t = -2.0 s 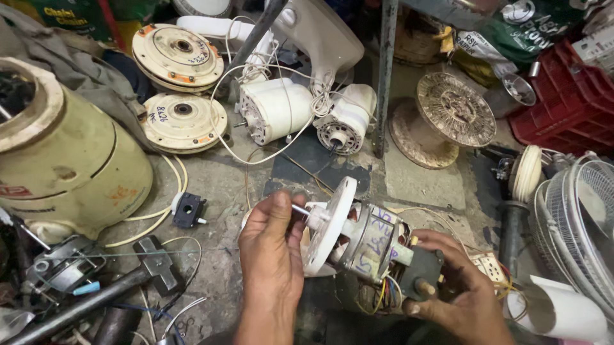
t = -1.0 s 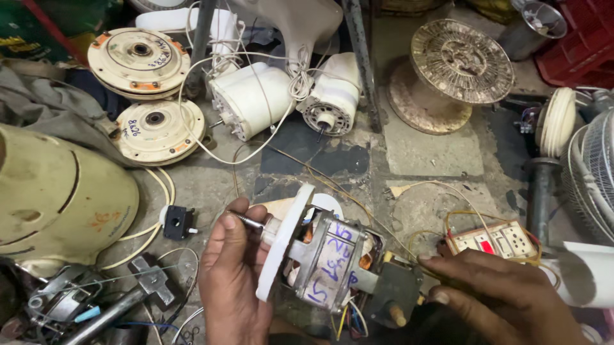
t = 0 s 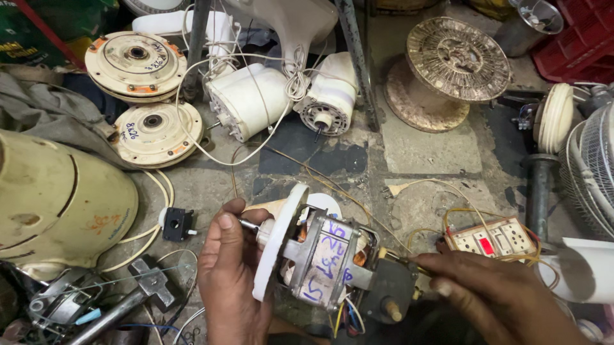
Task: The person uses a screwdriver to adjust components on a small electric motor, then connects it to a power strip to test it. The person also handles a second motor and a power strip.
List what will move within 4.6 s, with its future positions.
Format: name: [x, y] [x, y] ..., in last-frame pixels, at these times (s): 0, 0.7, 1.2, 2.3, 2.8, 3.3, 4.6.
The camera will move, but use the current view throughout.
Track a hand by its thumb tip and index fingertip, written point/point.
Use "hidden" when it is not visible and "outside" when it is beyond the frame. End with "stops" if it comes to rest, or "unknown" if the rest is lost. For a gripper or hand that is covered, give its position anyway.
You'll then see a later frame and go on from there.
yellow-handled screwdriver: [420, 268] [427, 273] [427, 272] [431, 266] [429, 266] [432, 269] [440, 275]
left hand: [225, 217]/[242, 203] [222, 216]/[240, 203] [225, 210]/[248, 210] [226, 206]/[246, 203] [228, 207]/[243, 206] [225, 207]/[237, 205] [231, 199]/[239, 211]
right hand: [443, 290]/[420, 258] [444, 281]/[442, 278] [442, 294]/[430, 275] [444, 291]/[433, 262] [447, 278]/[437, 265] [450, 283]/[439, 267] [449, 294]/[438, 262]

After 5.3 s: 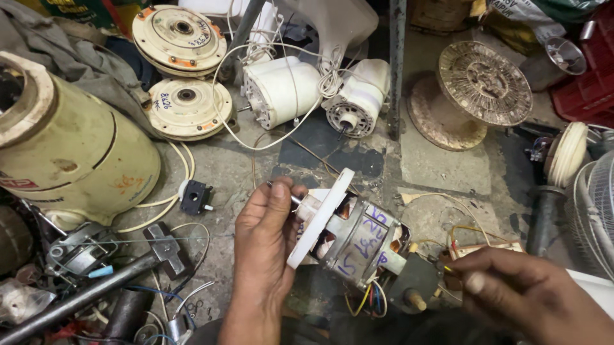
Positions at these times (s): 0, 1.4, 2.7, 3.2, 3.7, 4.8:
small fan motor with white disc and purple writing: [359, 242] [347, 250] [345, 248] [347, 248] [348, 248] [358, 240]
yellow-handled screwdriver: [451, 271] [448, 239] [429, 288] [458, 301] [446, 301] [446, 273]
left hand: [279, 187]/[289, 185] [261, 171]/[248, 156] [389, 326]/[428, 270] [395, 324]/[434, 260] [397, 318]/[431, 254] [449, 308]/[393, 223]
right hand: [467, 284]/[458, 271] [445, 258]/[429, 242] [388, 318]/[403, 263] [454, 313]/[436, 276] [438, 311]/[429, 285] [458, 289]/[450, 271]

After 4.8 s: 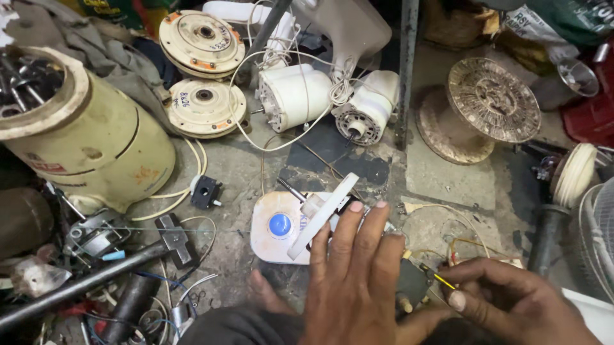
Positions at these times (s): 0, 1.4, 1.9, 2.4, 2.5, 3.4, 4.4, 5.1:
yellow-handled screwdriver: [446, 283] [442, 290] [451, 303] [443, 298] [437, 292] [448, 320] [448, 318] [444, 323]
left hand: [446, 312]/[396, 226] [422, 310]/[392, 243] [418, 311]/[390, 241] [417, 313]/[390, 242] [417, 312]/[392, 241] [392, 265]/[389, 243] [384, 312]/[392, 258] [380, 317]/[395, 255]
right hand: [456, 298]/[450, 281] [464, 296]/[457, 293] [457, 287]/[445, 295] [453, 311]/[441, 308] [453, 303]/[446, 308] [448, 298]/[436, 310] [453, 301]/[431, 317] [442, 295]/[424, 313]

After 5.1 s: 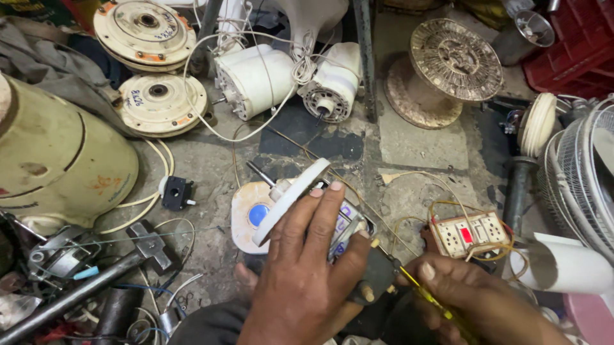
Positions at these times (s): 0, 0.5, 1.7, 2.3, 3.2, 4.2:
small fan motor with white disc and purple writing: [330, 230] [330, 229] [328, 230] [326, 232] [345, 232] [334, 228]
yellow-handled screwdriver: [424, 292] [423, 291] [413, 241] [401, 240] [421, 222] [414, 244]
left hand: [358, 300]/[364, 237] [358, 298]/[364, 235] [366, 310]/[370, 222] [349, 310]/[364, 226] [404, 311]/[354, 245] [358, 306]/[361, 235]
right hand: [420, 266]/[405, 286] [422, 268]/[408, 292] [385, 255]/[380, 250] [410, 258]/[385, 231] [426, 247]/[405, 230] [390, 263]/[396, 252]

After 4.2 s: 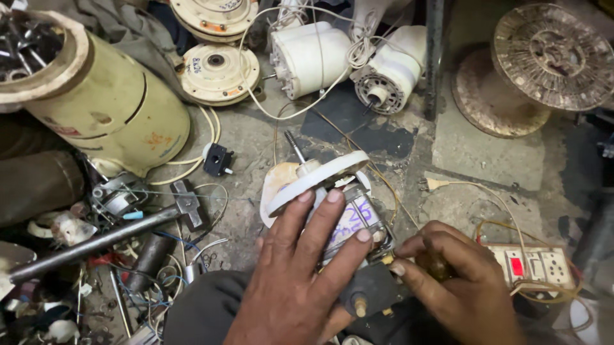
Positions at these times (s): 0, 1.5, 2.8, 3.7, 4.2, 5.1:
small fan motor with white disc and purple writing: [342, 222] [330, 228] [329, 226] [329, 227] [335, 225] [333, 222]
yellow-handled screwdriver: [433, 259] [425, 260] [423, 250] [424, 296] [416, 308] [406, 291]
left hand: [353, 308]/[364, 235] [347, 303]/[342, 247] [349, 308]/[341, 248] [347, 313]/[345, 249] [350, 311]/[352, 247] [350, 306]/[349, 245]
right hand: [401, 273]/[411, 263] [397, 263]/[399, 265] [393, 257]/[393, 268] [427, 318]/[431, 285] [409, 315]/[408, 284] [401, 302]/[402, 278]

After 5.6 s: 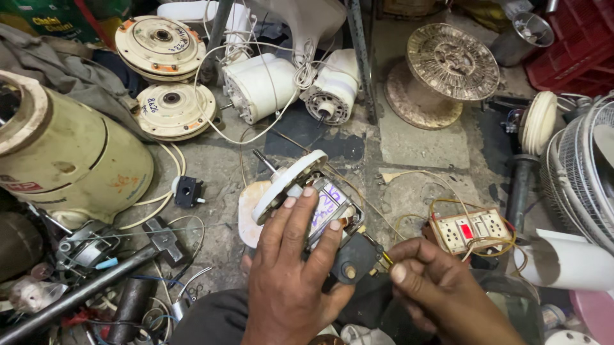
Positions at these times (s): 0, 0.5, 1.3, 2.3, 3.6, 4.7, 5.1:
yellow-handled screwdriver: [390, 262] [405, 280] [399, 271] [411, 283] [384, 221] [384, 217] [417, 224]
left hand: [351, 281]/[339, 224] [348, 282]/[340, 224] [362, 286]/[342, 217] [379, 275]/[346, 208] [258, 153]/[272, 138] [328, 235]/[350, 224] [325, 222]/[358, 212]
right hand: [391, 268]/[388, 257] [400, 254]/[389, 275] [397, 261]/[390, 267] [402, 255]/[388, 268] [371, 235]/[368, 242] [371, 232]/[371, 242] [411, 245]/[408, 253]

